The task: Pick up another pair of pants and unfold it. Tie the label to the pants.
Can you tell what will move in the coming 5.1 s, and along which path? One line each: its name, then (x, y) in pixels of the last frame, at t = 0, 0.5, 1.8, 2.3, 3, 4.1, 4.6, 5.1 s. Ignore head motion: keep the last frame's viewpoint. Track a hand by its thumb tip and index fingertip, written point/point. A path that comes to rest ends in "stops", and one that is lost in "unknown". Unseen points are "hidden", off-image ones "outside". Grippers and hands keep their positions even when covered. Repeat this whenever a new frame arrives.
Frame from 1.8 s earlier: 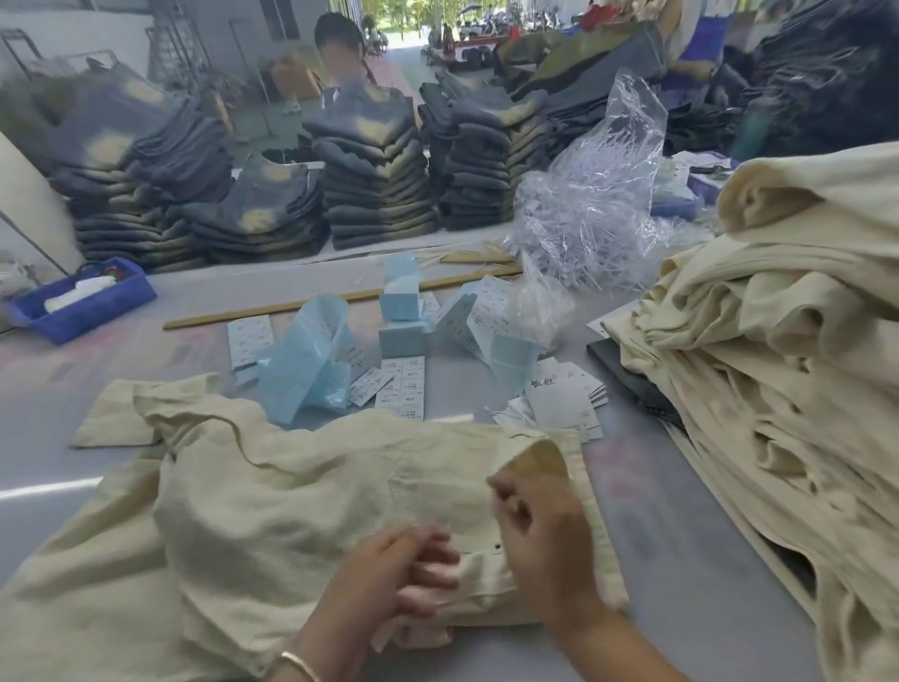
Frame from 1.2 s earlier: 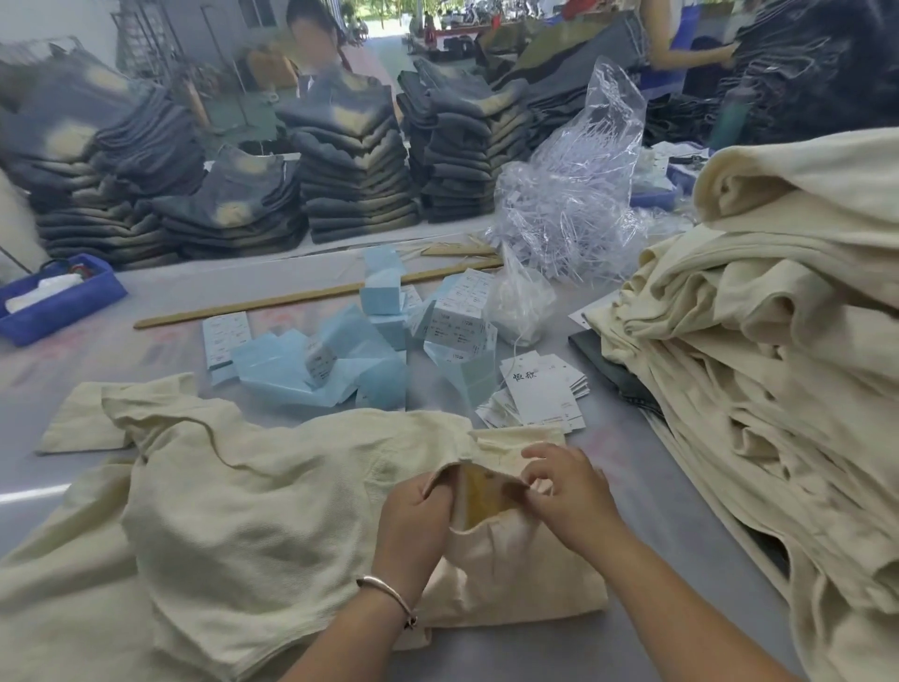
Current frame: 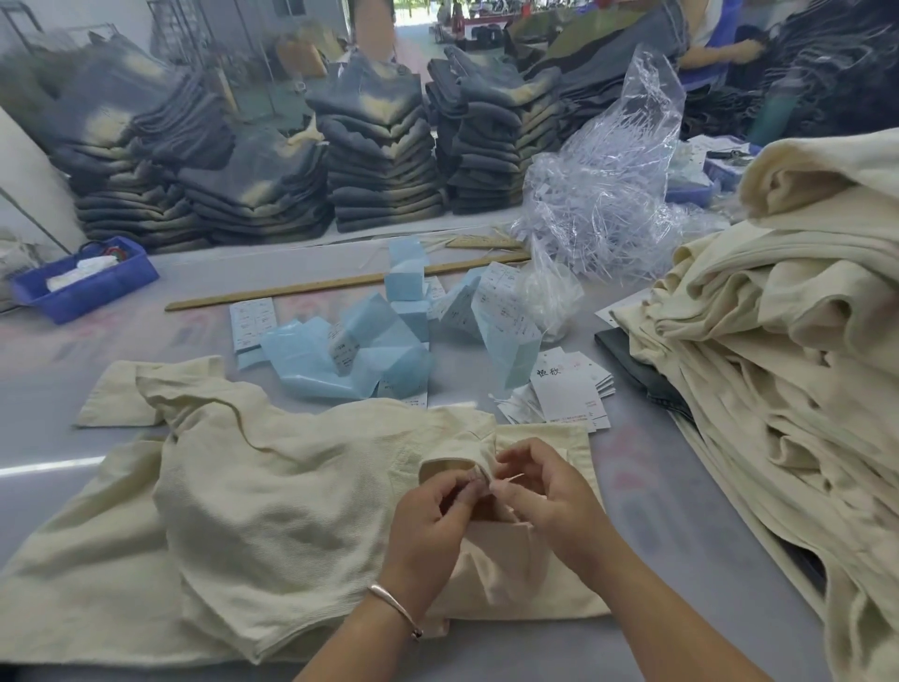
cream pants: (309, 518) (305, 519) (316, 498) stops
left hand: (476, 482)/(490, 491) (446, 504)/(468, 509) (281, 373)/(270, 362) (268, 374)/(264, 367) (284, 384)/(302, 369) (279, 338)/(282, 334) (272, 335)/(276, 330) (266, 342)/(266, 341)
right hand: (487, 487)/(493, 468) (478, 476)/(470, 470) (325, 402)/(317, 383) (318, 352)/(353, 338) (287, 350)/(291, 345) (292, 365)/(279, 336) (291, 350)/(285, 339) (294, 337)/(293, 340)

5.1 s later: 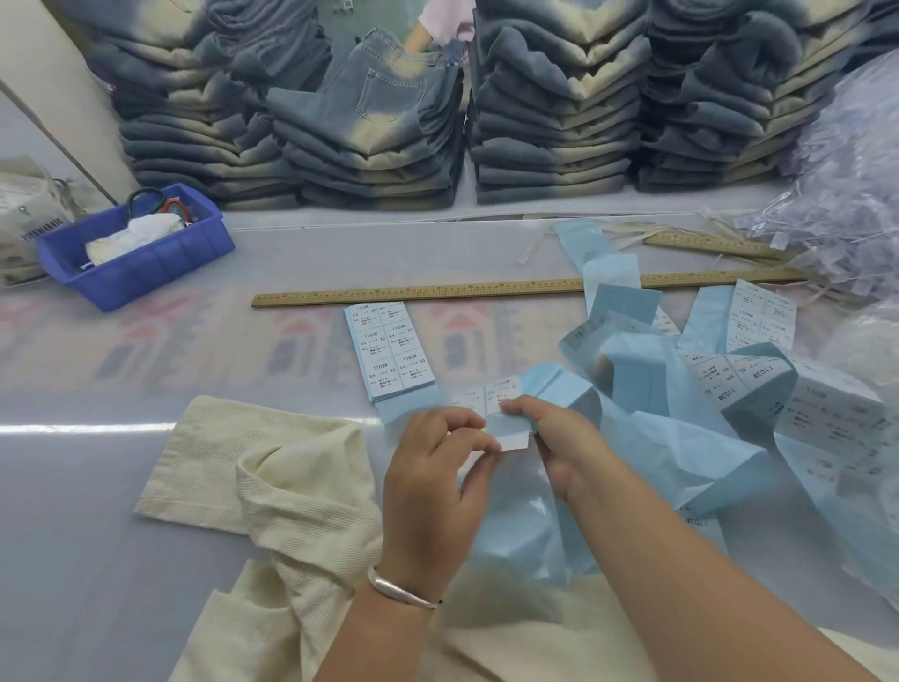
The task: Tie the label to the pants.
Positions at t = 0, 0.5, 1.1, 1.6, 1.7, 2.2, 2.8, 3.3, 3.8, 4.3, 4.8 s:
blue sticker backing strip: (611, 443) (572, 379) stops
small white size sticker: (506, 433) (576, 588) outside outside outside outside hidden hidden outside outside outside
left hand: (486, 443)/(489, 442) (526, 567)/(513, 562) outside outside outside outside unknown
right hand: (495, 408)/(494, 415) (598, 453)/(597, 421) outside outside outside outside unknown

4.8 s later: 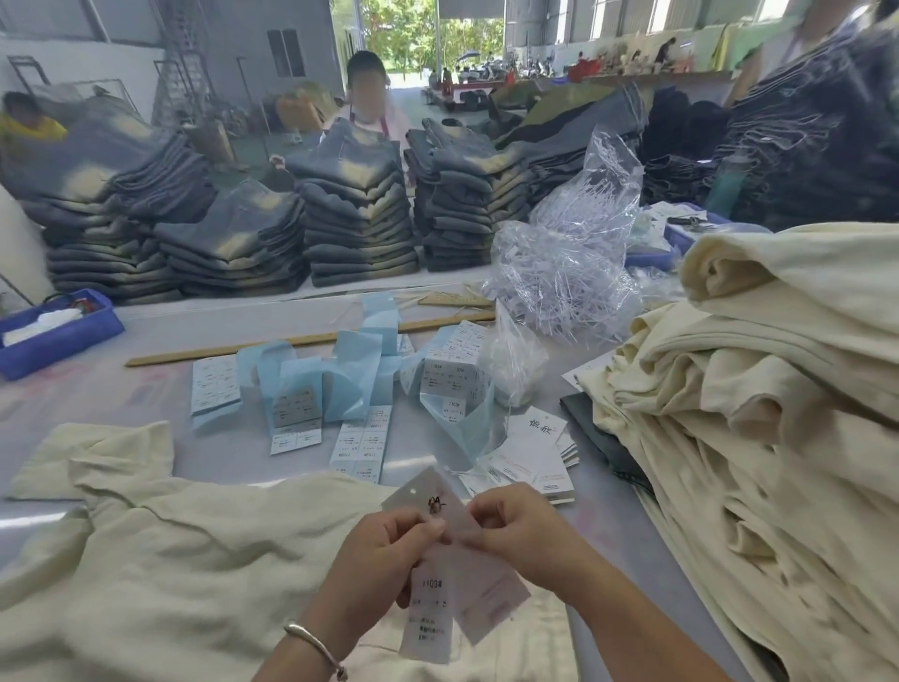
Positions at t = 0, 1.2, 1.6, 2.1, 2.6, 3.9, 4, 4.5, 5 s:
small white size sticker: (430, 607) (344, 557) (360, 549) (354, 546) (368, 553) (403, 531) (402, 522) (394, 550) (350, 633)
white brand hang tag: (458, 555) (352, 559) (362, 544) (360, 548) (375, 557) (404, 538) (404, 527) (399, 548) (363, 619)
thin plastic tag string: hidden hidden hidden hidden hidden (484, 382) (478, 400) (457, 426) (427, 464)
left hand: (448, 520)/(448, 549) (346, 523)/(339, 496) (361, 527)/(322, 475) (340, 535)/(361, 522) (358, 521)/(386, 533) (410, 504)/(417, 506) (404, 493)/(417, 493) (381, 515)/(405, 505) (356, 577)/(360, 576)
right hand: (459, 534)/(461, 544) (372, 515)/(341, 519) (373, 514)/(353, 520) (325, 589)/(334, 565) (363, 559)/(356, 574) (495, 394)/(485, 396) (485, 402)/(473, 405) (412, 528)/(406, 540) (361, 603)/(347, 599)

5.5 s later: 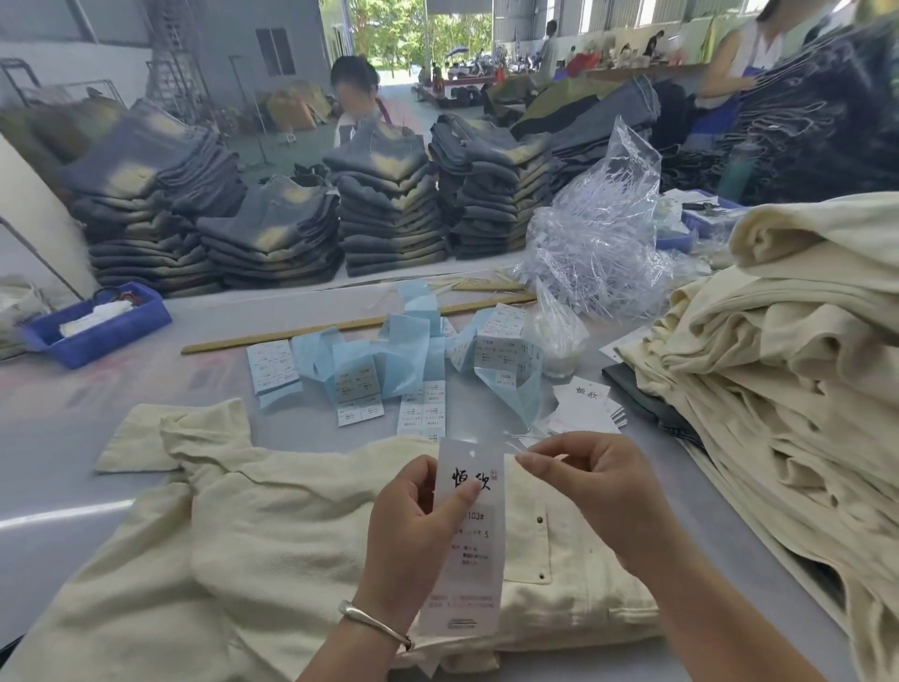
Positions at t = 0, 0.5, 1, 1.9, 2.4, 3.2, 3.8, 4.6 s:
cream pants: (316, 541) (316, 541) (316, 541) (316, 541) (316, 541) (340, 553) (344, 551) (360, 555)
small white size sticker: (471, 539) (483, 557) (484, 567) hidden hidden hidden hidden hidden
white brand hang tag: (466, 539) (479, 554) (481, 566) (564, 515) (624, 534) (705, 499) stops
thin plastic tag string: (514, 444) (505, 462) (501, 474) (596, 459) (642, 475) (632, 583) (628, 579) (625, 578)
left hand: (480, 480)/(468, 487) (473, 469)/(482, 470) (480, 478)/(488, 484) (585, 466)/(599, 454) (611, 474)/(618, 464) (639, 613)/(635, 603) (623, 596)/(623, 597) (616, 583)/(617, 579)
right hand: (520, 455)/(523, 463) (511, 476)/(523, 484) (506, 484)/(519, 493) (619, 477)/(602, 424) (654, 460)/(659, 469) (628, 586)/(629, 585) (631, 580)/(629, 580) (647, 593)/(640, 590)

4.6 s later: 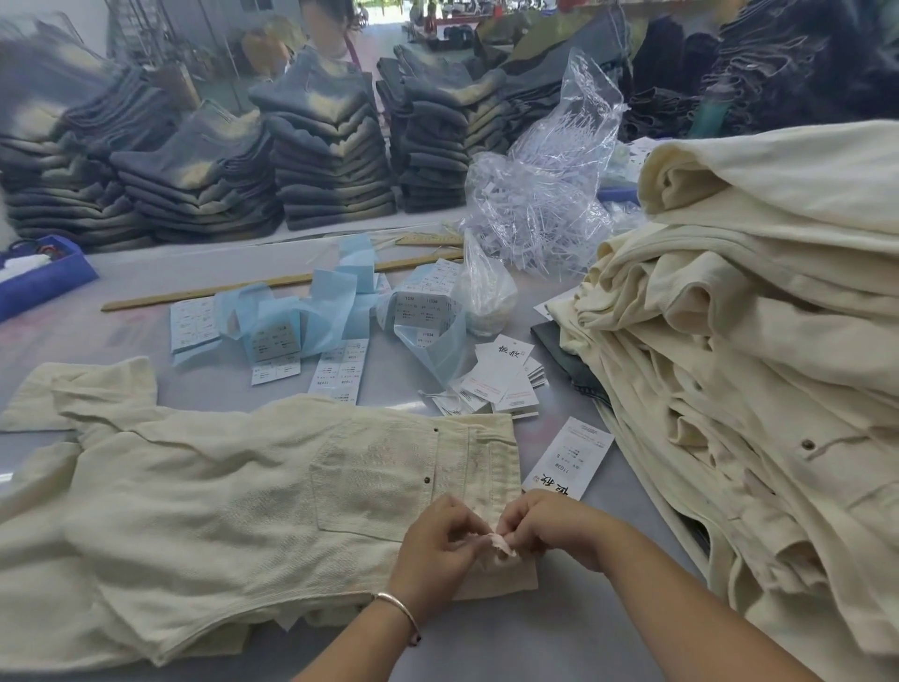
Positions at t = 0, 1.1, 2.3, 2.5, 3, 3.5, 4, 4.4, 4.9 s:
white brand hang tag: (569, 460) (569, 460) (566, 534) (564, 539) (557, 559) (558, 546) (554, 547) (548, 541) (549, 537)
thin plastic tag string: (496, 536) (497, 520) (516, 491) (508, 482) (506, 489) (508, 493) (502, 496) stops
left hand: (488, 540)/(487, 537) (486, 527)/(477, 535) (487, 492)/(487, 489) (493, 475)/(497, 476) (504, 492)/(496, 497) (503, 499)/(501, 504) (499, 500)/(497, 507) (495, 496)/(493, 503) (509, 502)/(487, 503)
right hand: (517, 550)/(504, 548) (515, 525)/(507, 518) (532, 485)/(538, 489) (514, 481)/(517, 476) (511, 496)/(503, 480) (514, 494)/(504, 486) (506, 495)/(500, 488) (502, 492)/(496, 485) (504, 499)/(503, 474)

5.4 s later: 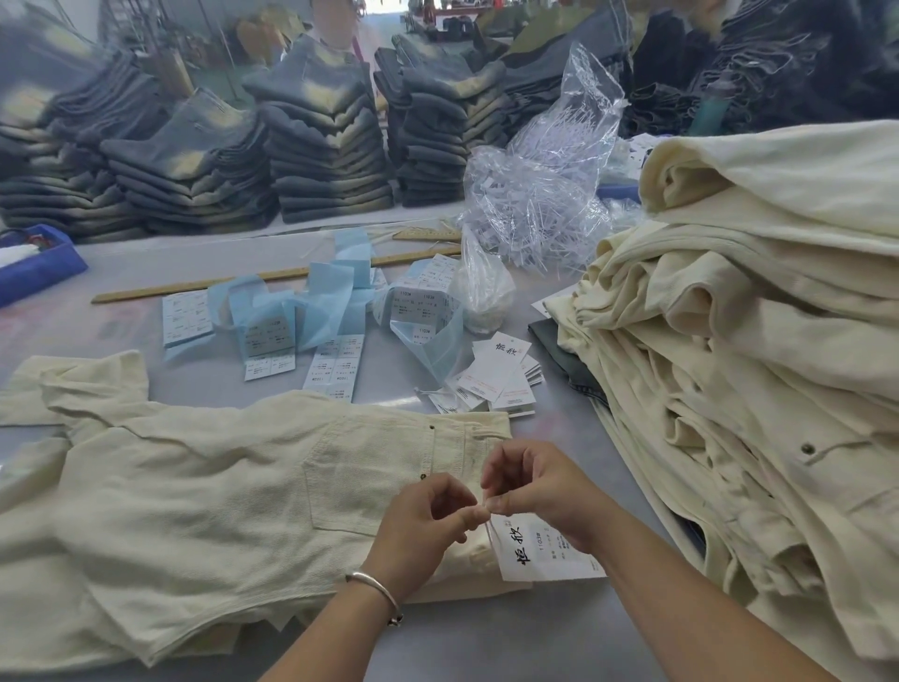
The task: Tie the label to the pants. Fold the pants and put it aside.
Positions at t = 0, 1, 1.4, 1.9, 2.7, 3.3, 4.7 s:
cream pants: (233, 509) (233, 509) (233, 509) (213, 520) (134, 445) (75, 428) (131, 432)
white brand hang tag: (545, 548) (527, 500) (527, 500) (467, 513) (339, 539) hidden hidden
left hand: (486, 512)/(472, 510) (385, 509)/(394, 500) (115, 562)/(103, 568) (131, 536)/(156, 542) outside outside (80, 469)/(128, 449)
right hand: (488, 510)/(486, 487) (521, 509)/(520, 426) (345, 475)/(367, 411) (286, 478)/(331, 436) (267, 382)/(253, 320) (17, 255)/(41, 241) (201, 419)/(188, 365)

